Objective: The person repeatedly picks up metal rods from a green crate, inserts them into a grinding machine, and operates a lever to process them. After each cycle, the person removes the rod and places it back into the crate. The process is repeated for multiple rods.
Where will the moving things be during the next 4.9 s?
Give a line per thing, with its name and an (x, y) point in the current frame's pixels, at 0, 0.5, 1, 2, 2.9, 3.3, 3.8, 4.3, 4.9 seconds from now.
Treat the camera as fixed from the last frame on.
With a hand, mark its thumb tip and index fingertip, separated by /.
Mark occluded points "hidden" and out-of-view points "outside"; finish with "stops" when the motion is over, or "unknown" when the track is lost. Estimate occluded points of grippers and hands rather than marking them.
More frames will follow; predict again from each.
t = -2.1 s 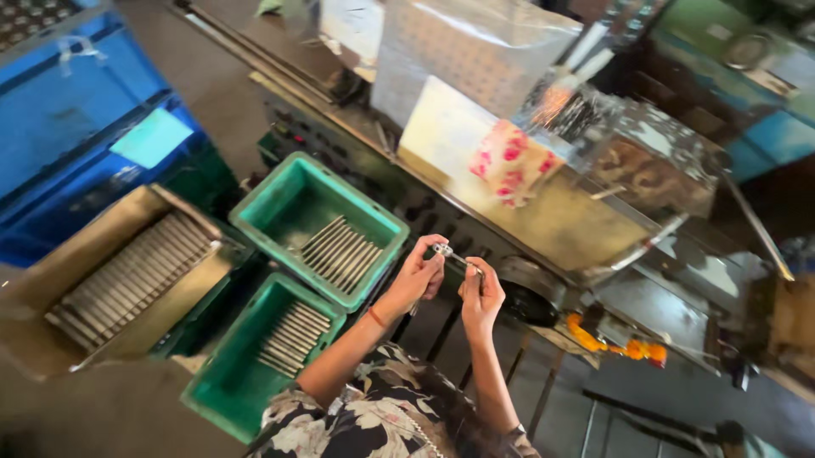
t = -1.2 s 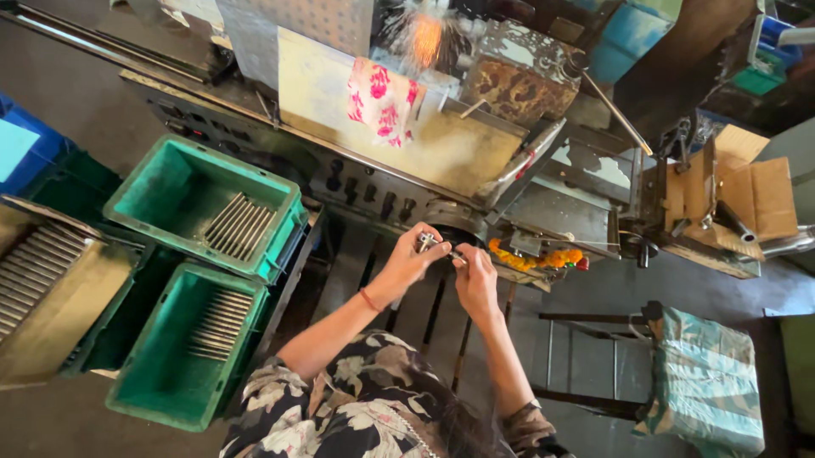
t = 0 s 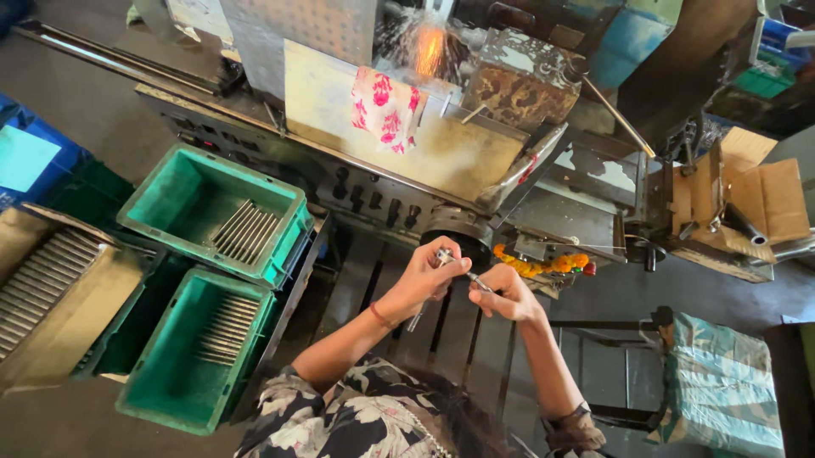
steel rod: (427, 296) (383, 271) (316, 249) (443, 62) (435, 66) (437, 66) (438, 59) (451, 25) (430, 36)
steel rod: hidden hidden hidden (443, 30) (443, 30) (440, 34) (434, 37) (447, 25) (427, 36)
small steel ring clamp: (444, 257) (397, 240) (323, 210) hidden hidden hidden hidden (433, 10) (413, 26)
small steel ring clamp: hidden hidden hidden hidden (411, 25) (413, 26) (412, 27) (426, 9) (406, 25)
small steel T-wrench: (479, 281) (430, 263) (399, 250) hidden hidden hidden hidden hidden hidden
left hand: (466, 263)/(455, 263) (418, 243)/(408, 246) (322, 205)/(317, 211) (437, 13)/(428, 25) (432, 21)/(429, 24) (432, 24)/(425, 23) (434, 17)/(429, 20) (453, 9)/(439, 9) (438, 18)/(416, 19)
right hand: (475, 294)/(493, 309) (427, 271)/(445, 288) (388, 245)/(403, 260) (643, 125)/(649, 148) (653, 135)/(647, 160) (654, 136)/(648, 160) (651, 139)/(646, 163) (659, 136)/(650, 157) (664, 137)/(648, 162)

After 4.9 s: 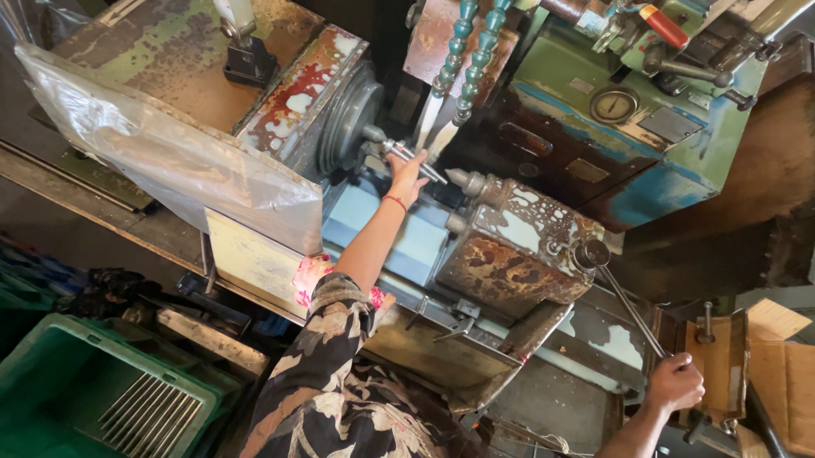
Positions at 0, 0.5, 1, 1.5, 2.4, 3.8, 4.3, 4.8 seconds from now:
long steel machine lever: (638, 319) (631, 327) (635, 328) (631, 335) stops
steel rod: (413, 167) (409, 161) (408, 161) (409, 176) (139, 412) (167, 431) (116, 397) (116, 394)
small steel ring clamp: (388, 148) (381, 150) (379, 151) (400, 138) (149, 381) (208, 419) (318, 452) outside
small steel T-wrench: hidden hidden hidden hidden (195, 376) (250, 433) outside outside
left hand: (429, 147)/(403, 137) (419, 142)/(394, 132) (417, 138)/(392, 130) (418, 150)/(420, 154) (171, 368)/(167, 390) (187, 401)/(187, 398) (136, 414)/(134, 391) (169, 366)/(175, 362)
right hand: (695, 347)/(669, 367) (675, 355)/(664, 370) (657, 363)/(662, 364) (526, 411)/(518, 419) (208, 375)/(205, 385) (247, 431)/(251, 418) outside outside

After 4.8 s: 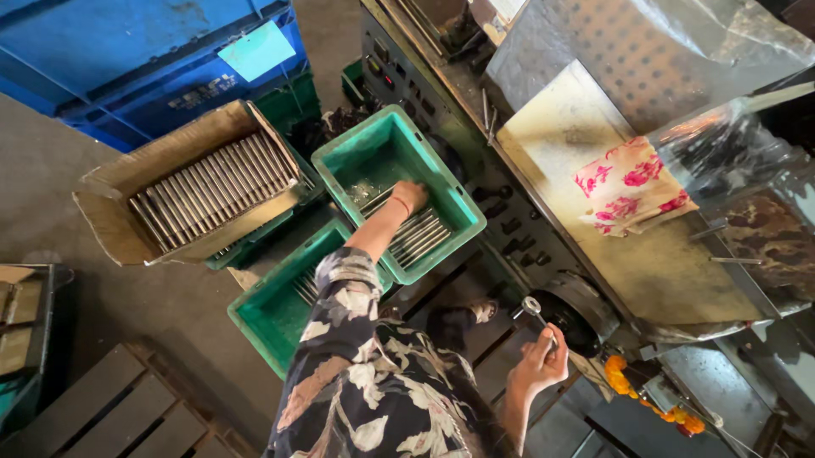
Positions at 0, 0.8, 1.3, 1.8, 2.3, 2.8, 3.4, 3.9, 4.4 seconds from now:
steel rod: hidden hidden (314, 304) (336, 255) (455, 270) (470, 286) (456, 292) (473, 317) (474, 321)
small steel ring clamp: (531, 305) (513, 296) (480, 302) (467, 284) (474, 250) (491, 261) (490, 260) (505, 290) (518, 297)
small steel T-wrench: (546, 329) (531, 314) (502, 317) (489, 298) (498, 266) (513, 276) (511, 283) (528, 315) (529, 333)
left hand: (426, 196)/(422, 197) (338, 220)/(338, 220) (329, 287)/(329, 293) (335, 273)/(338, 273) (469, 265)/(473, 234) (495, 271)/(495, 252) (509, 276)/(499, 273) (527, 307)/(518, 295) (529, 310)/(524, 308)
right hand: (548, 331)/(549, 326) (535, 316)/(534, 312) (506, 317)/(506, 312) (491, 303)/(491, 296) (505, 274)/(500, 264) (523, 286)/(513, 278) (512, 288)/(519, 286) (525, 317)/(533, 308) (516, 348)/(503, 347)

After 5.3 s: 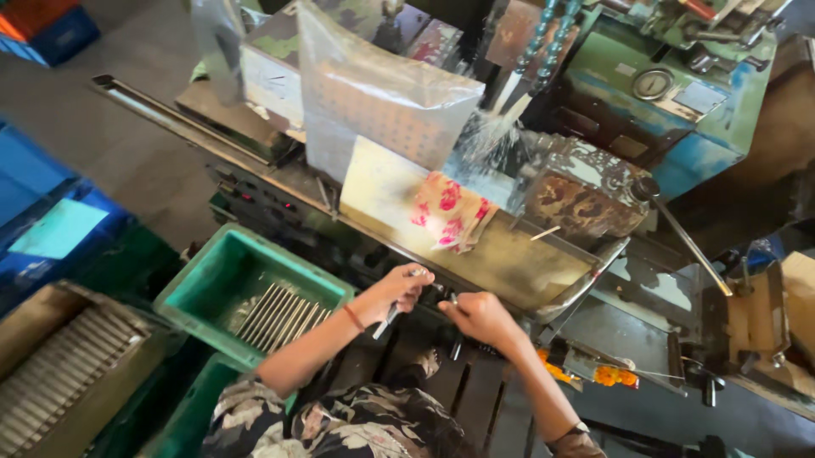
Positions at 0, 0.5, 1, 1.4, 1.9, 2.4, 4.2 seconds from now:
long steel machine lever: (694, 246) (692, 241) (683, 247) (682, 252) (684, 253) (683, 257) (686, 270)
steel rod: hidden (503, 124) (503, 124) (498, 125) (505, 141) (508, 137) (502, 120)
steel rod: (392, 312) (497, 177) (503, 153) (500, 150) (509, 148) (515, 133) (505, 126)
small steel ring clamp: hidden hidden (481, 117) (477, 116) (488, 118) (488, 118) (481, 99)
small steel ring clamp: (419, 274) (511, 152) hidden hidden hidden (493, 120) hidden
left hand: (431, 277)/(424, 281) (514, 145)/(506, 151) (508, 117)/(497, 116) (500, 117)/(489, 111) (511, 116)/(502, 114) (514, 122)/(496, 115) (501, 98)/(485, 97)
right hand: (441, 309)/(464, 315) (709, 244)/(713, 264) (719, 260)/(713, 283) (720, 265)/(712, 293) (730, 265)/(721, 286) (733, 274)/(717, 294) (645, 361)/(635, 362)

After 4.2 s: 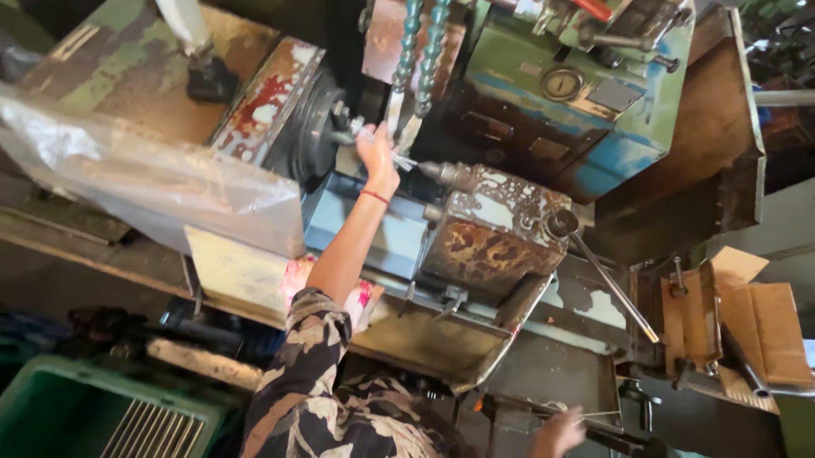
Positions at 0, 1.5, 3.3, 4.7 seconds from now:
steel rod: (387, 154) outside hidden hidden
small steel ring clamp: (358, 129) (118, 442) outside outside
small steel T-wrench: hidden (169, 418) outside outside
left hand: (384, 123)/(367, 122) (150, 414)/(151, 437) outside outside
right hand: (580, 394)/(571, 396) (184, 410)/(188, 423) outside outside

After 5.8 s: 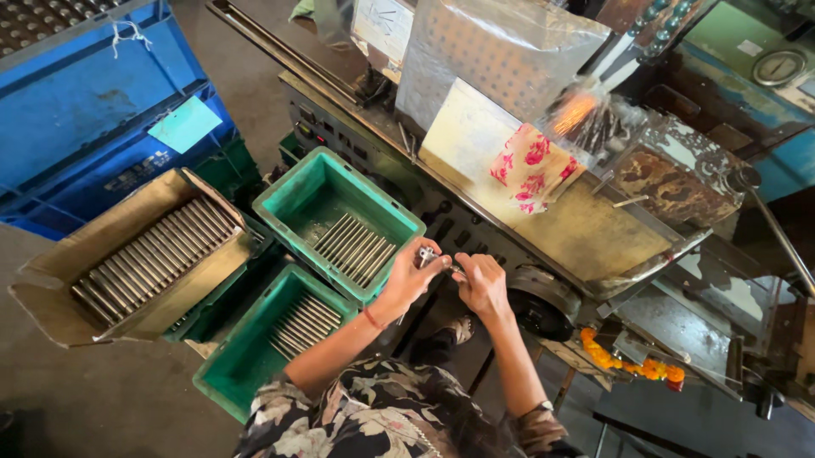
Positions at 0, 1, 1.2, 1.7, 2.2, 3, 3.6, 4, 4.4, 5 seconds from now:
long steel machine lever: (783, 240) (783, 240) (783, 240) (783, 240) (783, 240) (783, 240) (777, 251) (777, 252) (777, 252) (771, 258)
steel rod: (410, 295) (427, 305) (428, 314) (414, 321) (361, 317) (522, 190) (588, 130) (580, 138) (581, 133) (588, 129)
small steel ring clamp: (427, 254) (453, 267) (456, 271) (433, 281) (368, 277) (544, 152) hidden hidden hidden hidden
small steel T-wrench: (455, 267) (476, 293) (483, 295) (458, 302) (495, 332) hidden hidden hidden hidden hidden
left hand: (448, 260)/(438, 257) (466, 276)/(461, 277) (474, 276)/(466, 279) (448, 284)/(440, 287) (366, 269)/(359, 279) (557, 158)/(551, 161) (603, 84)/(582, 88) (597, 95)/(587, 94) (601, 85)/(590, 88) (597, 93)/(585, 89)
right hand: (451, 270)/(459, 257) (465, 310)/(459, 320) (477, 304)/(476, 323) (454, 307)/(456, 321) (488, 324)/(484, 337) (751, 260)/(736, 259) outside/(803, 289) outside/(805, 298) outside/(807, 299) (814, 287)/(797, 307)

